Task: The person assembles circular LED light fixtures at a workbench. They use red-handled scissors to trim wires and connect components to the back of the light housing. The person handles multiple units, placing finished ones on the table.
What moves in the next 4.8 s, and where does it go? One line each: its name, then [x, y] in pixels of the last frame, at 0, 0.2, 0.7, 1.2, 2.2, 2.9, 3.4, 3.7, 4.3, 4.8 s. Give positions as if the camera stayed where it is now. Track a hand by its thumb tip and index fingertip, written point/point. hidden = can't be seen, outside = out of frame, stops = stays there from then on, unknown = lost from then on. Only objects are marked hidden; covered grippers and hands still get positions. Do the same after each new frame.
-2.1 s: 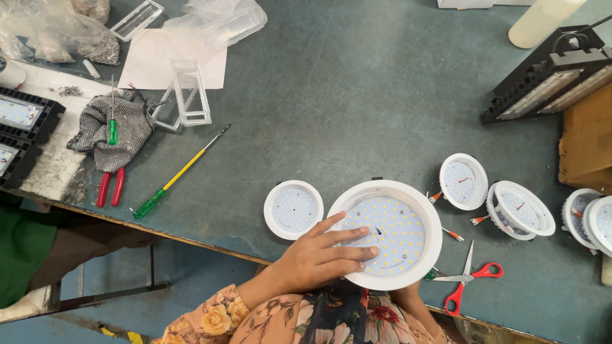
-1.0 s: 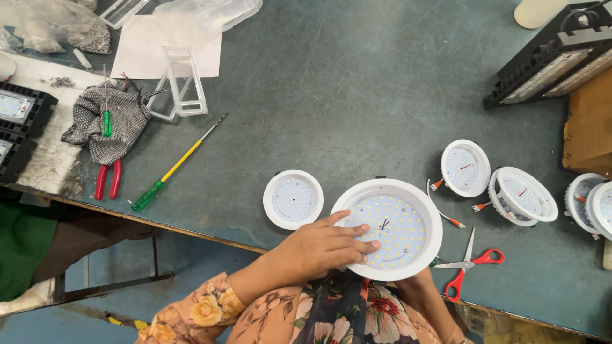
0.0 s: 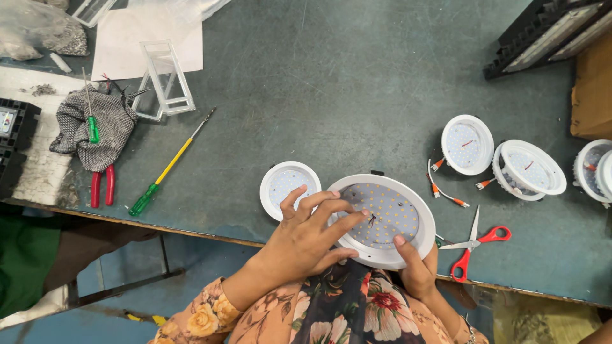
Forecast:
round white LED light fixture: [381, 221] [378, 221] [386, 213] [389, 208] [433, 219] [460, 219] [401, 217] [393, 220] [384, 222] [386, 218]
left hand: [356, 255]/[364, 218] [359, 253]/[370, 224] [358, 235]/[347, 213] [324, 199]/[337, 204] [317, 168]/[318, 175] [343, 206]/[340, 198] [392, 219]/[390, 210] [382, 224]/[385, 216] [379, 228]/[381, 217] [376, 200]/[371, 193]
right hand: [402, 241]/[397, 219] [399, 239]/[397, 217] [417, 231]/[410, 213] [418, 223]/[414, 206] [457, 238]/[447, 226] [476, 237]/[480, 225] [421, 231]/[425, 215] [416, 231]/[417, 216] [405, 229]/[405, 214] [415, 221]/[404, 212]

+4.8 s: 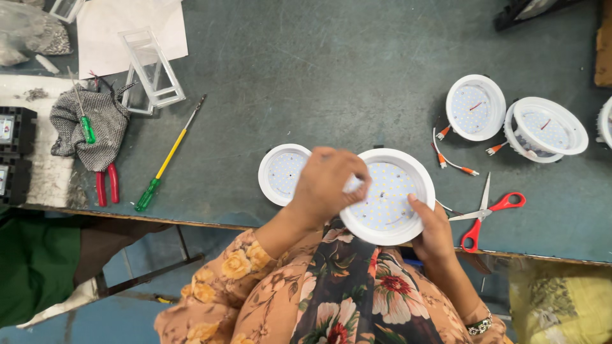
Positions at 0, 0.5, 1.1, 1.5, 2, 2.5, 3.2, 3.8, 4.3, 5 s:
round white LED light fixture: [386, 197] [527, 212] [533, 193] [519, 194] stops
short green-handled screwdriver: [422, 198] [422, 198] [422, 198] [422, 198] [422, 198] [422, 198] [422, 198] [422, 198] [418, 190] [383, 169]
short white wire with orange connector: [412, 211] [412, 211] [412, 211] [412, 211] [412, 211] [412, 211] [395, 183] [343, 190] [224, 136] [236, 176]
left hand: [367, 184]/[360, 177] [320, 183]/[317, 174] [311, 187]/[310, 178] [300, 241]/[306, 231] [272, 249]/[282, 239] [207, 166]/[211, 147] [288, 207]/[296, 185] [332, 186]/[333, 183] [221, 125]/[231, 126] [234, 174]/[236, 167]
right hand: [414, 201]/[404, 191] [541, 226]/[530, 217] [515, 210]/[544, 207] [354, 275]/[345, 262] [465, 272]/[469, 265] [410, 208]/[411, 202] [377, 177]/[379, 177] [345, 195]/[344, 193] [420, 196]/[432, 191] [375, 172]/[382, 169]

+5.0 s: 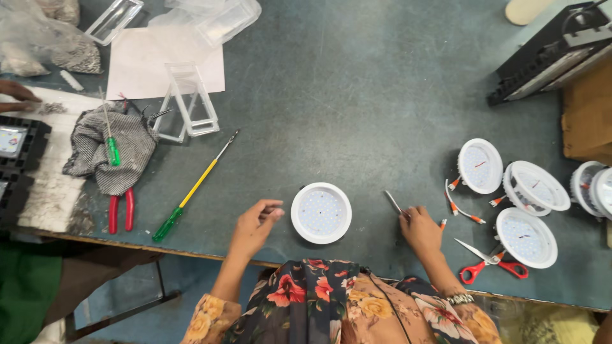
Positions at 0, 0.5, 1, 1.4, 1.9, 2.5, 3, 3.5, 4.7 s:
round white LED light fixture: [321, 213] [321, 213] [321, 213] [321, 213] [321, 213] [321, 213] [329, 210] [354, 208] [368, 222]
short green-handled screwdriver: [403, 213] [282, 96] stops
short white wire with orange connector: [268, 212] [302, 215] [349, 225] [347, 228] [375, 234] [369, 237] [398, 231] [389, 231] [385, 235]
left hand: [280, 211]/[279, 203] [311, 219]/[311, 213] [348, 230]/[347, 226] [347, 232]/[346, 229] [331, 217]/[330, 214] [350, 222]/[350, 227] [311, 242]/[329, 228] [341, 209]/[342, 193] [363, 240]/[361, 227]
right hand: [401, 216]/[407, 213] [350, 196]/[341, 196] [366, 234]/[363, 228] [366, 241]/[363, 230] [378, 239]/[375, 233] [378, 244]/[379, 239] [396, 235]/[394, 232] [389, 239]/[385, 237] [384, 243]/[385, 239]

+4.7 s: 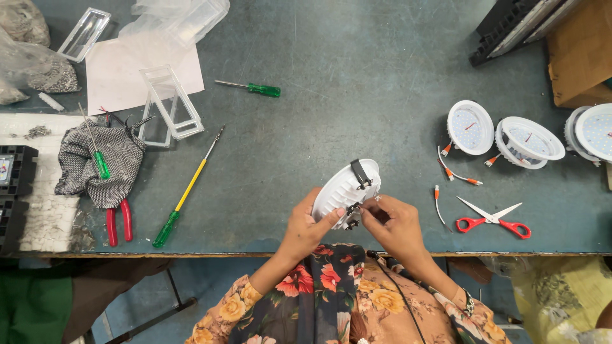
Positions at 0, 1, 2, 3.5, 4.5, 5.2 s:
round white LED light fixture: [346, 194] [351, 195] [348, 186] [354, 184] [379, 217] [386, 224]
left hand: [341, 211]/[340, 200] [346, 217]/[344, 202] [346, 213]/[343, 195] [345, 214]/[345, 192] [357, 265]/[373, 267] [359, 271]/[369, 274]
right hand: [364, 212]/[365, 207] [365, 211]/[363, 210] [362, 199]/[358, 201] [362, 201]/[366, 196] [369, 235]/[365, 213] [382, 228]/[381, 217]

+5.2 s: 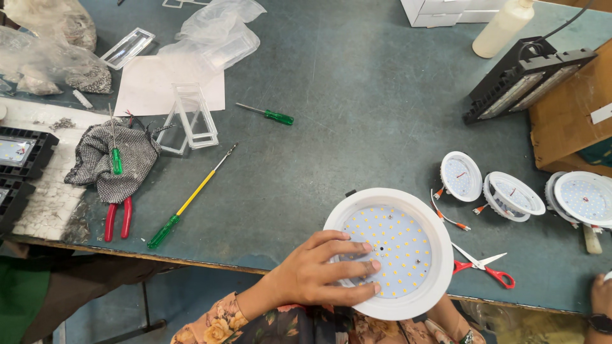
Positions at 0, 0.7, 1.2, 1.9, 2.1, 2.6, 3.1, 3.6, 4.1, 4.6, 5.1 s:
round white LED light fixture: [388, 253] [354, 210] [381, 231] [394, 247] [393, 247] [326, 180] [302, 201] [316, 205] [329, 199] [329, 204] [330, 208]
short white wire with orange connector: hidden [372, 225] [430, 234] [404, 235] [397, 236] [379, 237] [407, 254] stops
short white wire with orange connector: [435, 204] [435, 204] [435, 204] [435, 204] [435, 204] [435, 204] [442, 210] [432, 198] [368, 231] [359, 241] [358, 246]
left hand: [364, 288]/[375, 290] [348, 239]/[344, 225] [366, 272]/[377, 260] [367, 285]/[381, 283] [369, 285]/[382, 281] [314, 205]/[305, 191] [298, 221]/[289, 213] [300, 219]/[297, 202] [317, 214]/[314, 197] [321, 224]/[319, 213] [324, 234]/[320, 221]
right hand: [381, 260]/[380, 249] [368, 226]/[371, 224] [385, 254]/[396, 232] [368, 272]/[366, 256] [368, 273]/[366, 260] [384, 248]/[384, 247] [425, 210]/[430, 207] [429, 189]/[433, 189] [363, 221]/[358, 221] [351, 227]/[347, 231] [349, 228]/[346, 229]

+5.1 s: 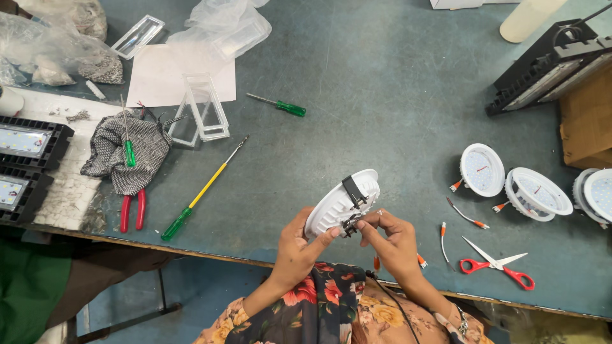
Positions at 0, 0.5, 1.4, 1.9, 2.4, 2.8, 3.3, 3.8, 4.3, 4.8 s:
round white LED light fixture: [342, 204] [345, 206] [363, 211] [386, 252] [383, 244] [381, 236] [379, 224] [398, 226] [450, 233] [522, 282]
short white wire with orange connector: [371, 244] [373, 247] [373, 257] hidden hidden hidden hidden hidden hidden [508, 302]
left hand: [336, 232]/[332, 217] [339, 235]/[335, 218] [346, 250]/[350, 234] [353, 288]/[361, 288] [354, 282]/[361, 282] [353, 269]/[361, 268] [362, 250]/[366, 240] [379, 250]/[391, 244] [423, 238]/[439, 243] [451, 262]/[473, 241]
right hand: [361, 225]/[359, 226] [362, 226]/[360, 230] [369, 235]/[370, 221] [353, 252]/[354, 233] [353, 255]/[355, 228] [364, 253]/[367, 222] [386, 256]/[378, 244] [401, 253]/[397, 244] [467, 249]/[444, 238] [526, 300]/[516, 290]

